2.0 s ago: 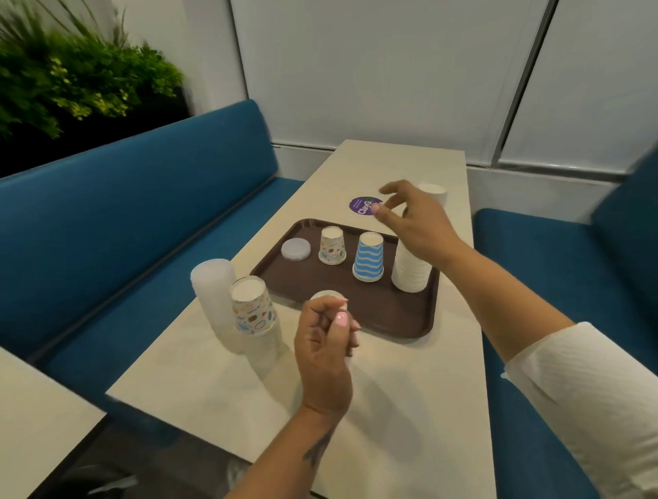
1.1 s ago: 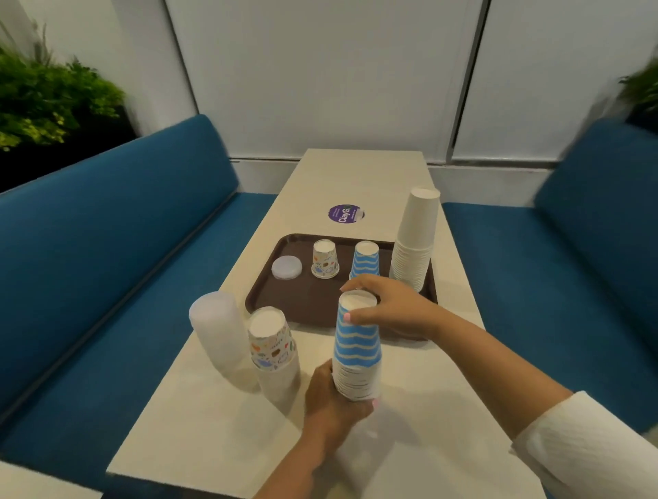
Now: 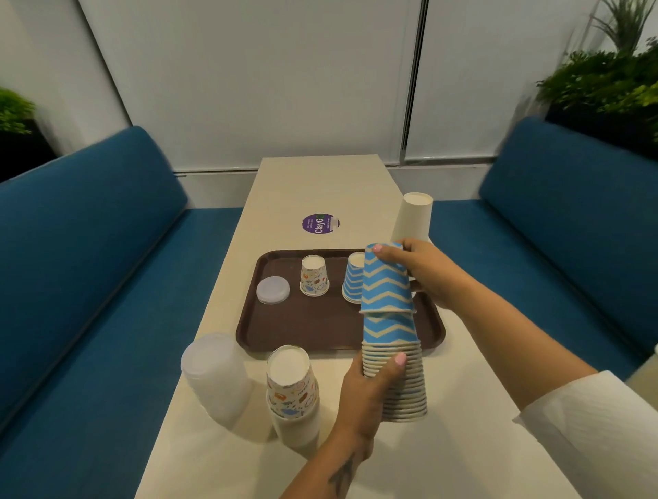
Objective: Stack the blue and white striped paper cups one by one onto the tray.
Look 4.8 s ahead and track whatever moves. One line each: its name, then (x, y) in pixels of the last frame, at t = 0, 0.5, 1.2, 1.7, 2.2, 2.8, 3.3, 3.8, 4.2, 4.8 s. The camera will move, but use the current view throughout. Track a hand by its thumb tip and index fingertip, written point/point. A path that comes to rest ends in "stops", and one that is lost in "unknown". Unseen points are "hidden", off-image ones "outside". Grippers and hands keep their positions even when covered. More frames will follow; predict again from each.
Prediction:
stack of blue and white striped paper cups: (393, 365) (389, 343) (375, 339) (382, 308) (388, 334) (373, 329) (367, 327) (366, 324) (379, 320) (371, 329)
blue and white striped paper cup: (387, 279) (369, 216) (359, 275) hidden hidden hidden hidden hidden hidden hidden
blue and white striped paper cup: (390, 327) (388, 301) (372, 296) (392, 262) (395, 252) (372, 215) (362, 254) (370, 254) stops
blue and white striped paper cup: hidden hidden hidden hidden (401, 294) (377, 285) (367, 282) (370, 282) (393, 280) (370, 220)
left hand: (412, 363)/(402, 350) (410, 357)/(393, 343) (397, 353)/(373, 340) (402, 317)/(384, 313) (405, 327)/(384, 321) (394, 336)/(374, 329) (388, 337)/(368, 328) (386, 333)/(365, 326) (399, 327)/(381, 323) (392, 331)/(373, 327)
right hand: (369, 247)/(377, 251) (363, 194)/(376, 180) (352, 273)/(361, 253) (346, 261)/(354, 262) (347, 245)/(357, 246) (341, 214)/(359, 197) (345, 263)/(355, 239) (346, 238)/(352, 224) (342, 274)/(354, 273) (345, 208)/(355, 191)

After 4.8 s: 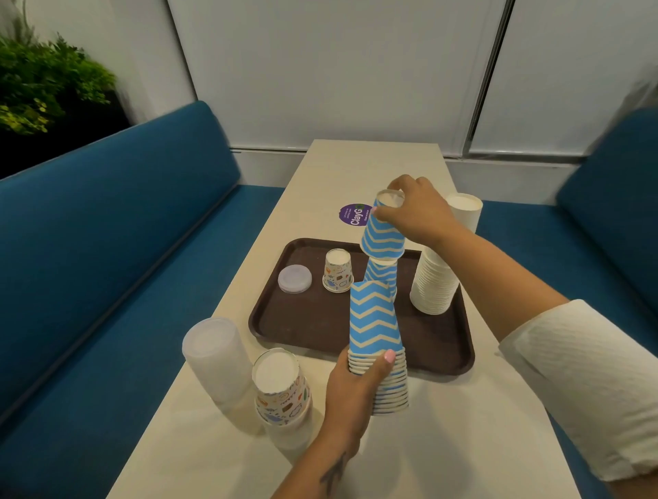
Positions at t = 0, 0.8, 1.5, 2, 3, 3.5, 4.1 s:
stack of blue and white striped paper cups: (377, 348) (375, 341) (393, 341) (382, 352) (372, 347) (389, 338) (392, 357)
blue and white striped paper cup: (385, 226) (378, 266) (385, 271) (385, 271) hidden hidden hidden
blue and white striped paper cup: (374, 316) (370, 311) (390, 307) (387, 240) (378, 273) (383, 253) hidden
blue and white striped paper cup: hidden hidden hidden (379, 322) (368, 318) (384, 307) (387, 263)
left hand: (402, 354)/(384, 343) (393, 351)/(379, 337) (416, 348)/(389, 330) (405, 358)/(380, 343) (392, 355)/(370, 341) (411, 344)/(386, 334) (423, 376)/(392, 348)
right hand: (373, 204)/(389, 186) (373, 271)/(375, 242) (356, 271)/(372, 281) (378, 190)/(387, 201) (372, 264)/(370, 242) (353, 265)/(367, 278) (371, 220)/(382, 235)

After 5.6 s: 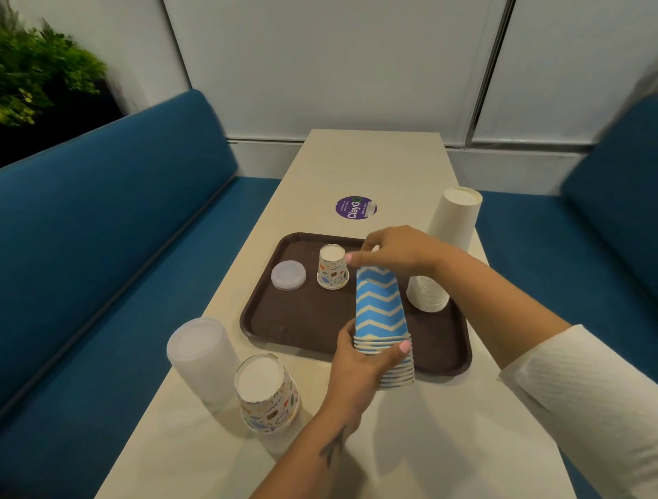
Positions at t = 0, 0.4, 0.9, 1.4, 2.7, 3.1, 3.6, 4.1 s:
stack of blue and white striped paper cups: (382, 327) (389, 357) (379, 349) (373, 347) (386, 357) (380, 342) (375, 343) (376, 338)
blue and white striped paper cup: (379, 301) (385, 298) (384, 226) (376, 244) hidden (375, 269) hidden hidden
blue and white striped paper cup: hidden (387, 343) (377, 323) (371, 325) (383, 294) (378, 220) (377, 244) (379, 262)
blue and white striped paper cup: hidden hidden hidden hidden (385, 344) (375, 322) (371, 322) (371, 316)
left hand: (415, 350)/(373, 320) (421, 362)/(384, 325) (411, 370)/(373, 334) (402, 369)/(368, 336) (416, 356)/(383, 321) (408, 359)/(373, 327) (404, 361)/(367, 328) (406, 355)/(365, 323)
right hand: (344, 253)/(363, 258) (352, 262)/(374, 268) (367, 187)/(384, 184) (361, 233)/(366, 209) (350, 256)/(369, 267) (365, 188)/(379, 178) (364, 235)/(366, 209) (363, 247)/(367, 217)

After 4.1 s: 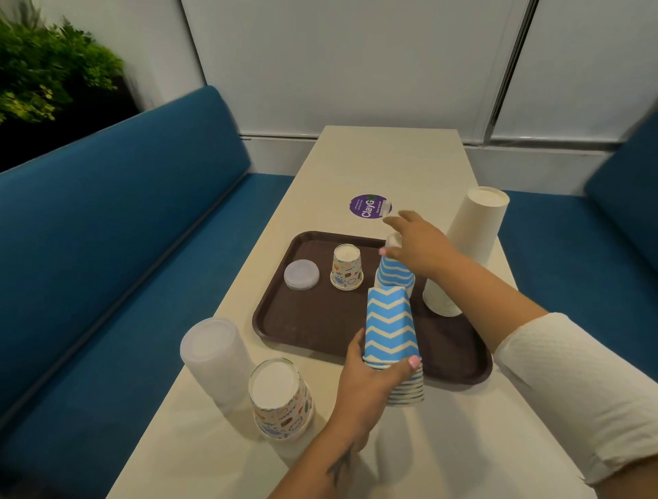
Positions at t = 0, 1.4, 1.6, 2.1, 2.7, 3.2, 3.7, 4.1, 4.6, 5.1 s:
stack of blue and white striped paper cups: (393, 345) (392, 344) (392, 345) (393, 331) (405, 341) (393, 330) (388, 340) (382, 338) (393, 316) (403, 326)
blue and white striped paper cup: (391, 323) (399, 231) (396, 249) (396, 273) (396, 273) (396, 273) (396, 273) hidden hidden hidden
blue and white striped paper cup: hidden (390, 329) (389, 327) (394, 315) (419, 291) (414, 221) (397, 236) (392, 263) (393, 266) (395, 272)
blue and white striped paper cup: hidden hidden hidden hidden hidden (393, 314) (388, 325) (383, 324) (394, 299) (405, 302)
left hand: (426, 364)/(382, 328) (427, 363)/(380, 326) (427, 364)/(381, 329) (431, 346)/(369, 311) (433, 357)/(366, 306) (419, 363)/(361, 322) (420, 375)/(360, 334) (408, 370)/(354, 332) (419, 351)/(359, 307) (430, 357)/(391, 327)
right hand: (380, 249)/(384, 217) (386, 217)/(395, 190) (383, 239)/(386, 212) (362, 248)/(374, 236) (386, 265)/(397, 250) (391, 194)/(418, 179) (376, 233)/(393, 196) (379, 263)/(390, 226) (366, 249)/(385, 259) (380, 267)/(402, 272)

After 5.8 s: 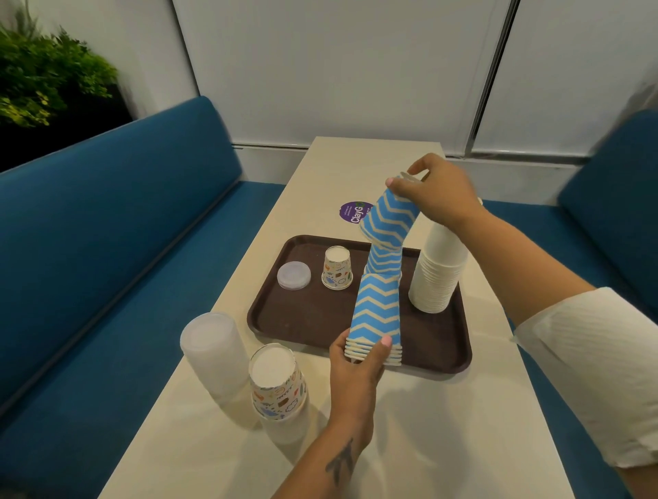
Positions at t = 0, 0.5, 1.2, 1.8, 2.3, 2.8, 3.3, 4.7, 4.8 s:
stack of blue and white striped paper cups: (375, 318) (371, 318) (379, 302) (381, 323) (371, 311) (372, 309) (382, 301) (370, 313) (371, 309)
blue and white striped paper cup: (391, 213) (387, 230) hidden hidden (385, 259) hidden hidden hidden hidden
blue and white striped paper cup: (376, 308) (371, 308) (380, 292) (390, 265) (390, 211) (387, 248) (390, 233) hidden hidden
blue and white striped paper cup: hidden hidden hidden (382, 319) (371, 303) (372, 300) (384, 293) (388, 248) (391, 252)
left hand: (403, 337)/(365, 325) (395, 336)/(359, 325) (392, 325)/(352, 307) (404, 331)/(354, 310) (379, 326)/(347, 313) (384, 328)/(346, 310) (408, 323)/(353, 297) (380, 334)/(346, 313) (389, 326)/(349, 309)
right hand: (389, 177)/(410, 172) (373, 212)/(392, 193) (356, 247)/(372, 248) (370, 231)/(385, 224) (377, 185)/(402, 171) (369, 242)/(385, 214) (357, 261)/(375, 265) (378, 244)/(384, 212) (374, 224)/(383, 197)

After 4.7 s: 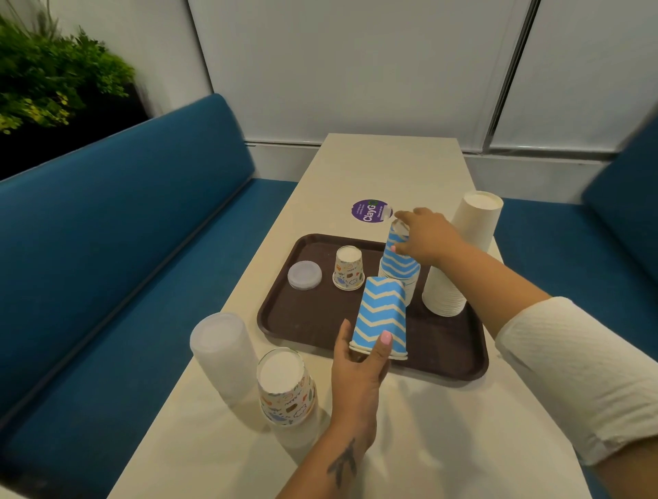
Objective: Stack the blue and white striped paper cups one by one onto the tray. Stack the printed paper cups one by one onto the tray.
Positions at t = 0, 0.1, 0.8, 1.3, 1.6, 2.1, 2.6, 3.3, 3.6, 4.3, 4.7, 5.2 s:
stack of blue and white striped paper cups: (381, 317) (383, 314) (407, 233) (405, 225) (404, 248) stops
stack of printed paper cups: (288, 397) (288, 397) (288, 397) (288, 397) (288, 397) (288, 397) (288, 397) (294, 375) (295, 367) (290, 384) (287, 369) (296, 347)
printed paper cup: (285, 385) (285, 385) (285, 385) (285, 385) (285, 385) (285, 385) (285, 385) (299, 335) (295, 320) (307, 300) (319, 248) (339, 227)
left hand: (392, 339)/(356, 316) (401, 332)/(360, 312) (409, 326)/(379, 302) (392, 328)/(388, 310) (390, 323)/(384, 305) (387, 336)/(380, 315) (226, 440)/(213, 416) (319, 426)/(293, 378) (312, 412)/(303, 365) (291, 382)/(306, 359) (286, 377)/(300, 355) (297, 351)/(308, 336)
right hand: (391, 245)/(396, 211) (386, 225)/(396, 196) (392, 204)/(407, 187) (390, 212)/(403, 183) (389, 244)/(397, 212) (382, 225)/(399, 178) (285, 318)/(289, 280) (274, 305)/(281, 301) (276, 304)/(290, 286) (296, 278)/(307, 285) (316, 221)/(327, 240) (332, 215)/(348, 196)

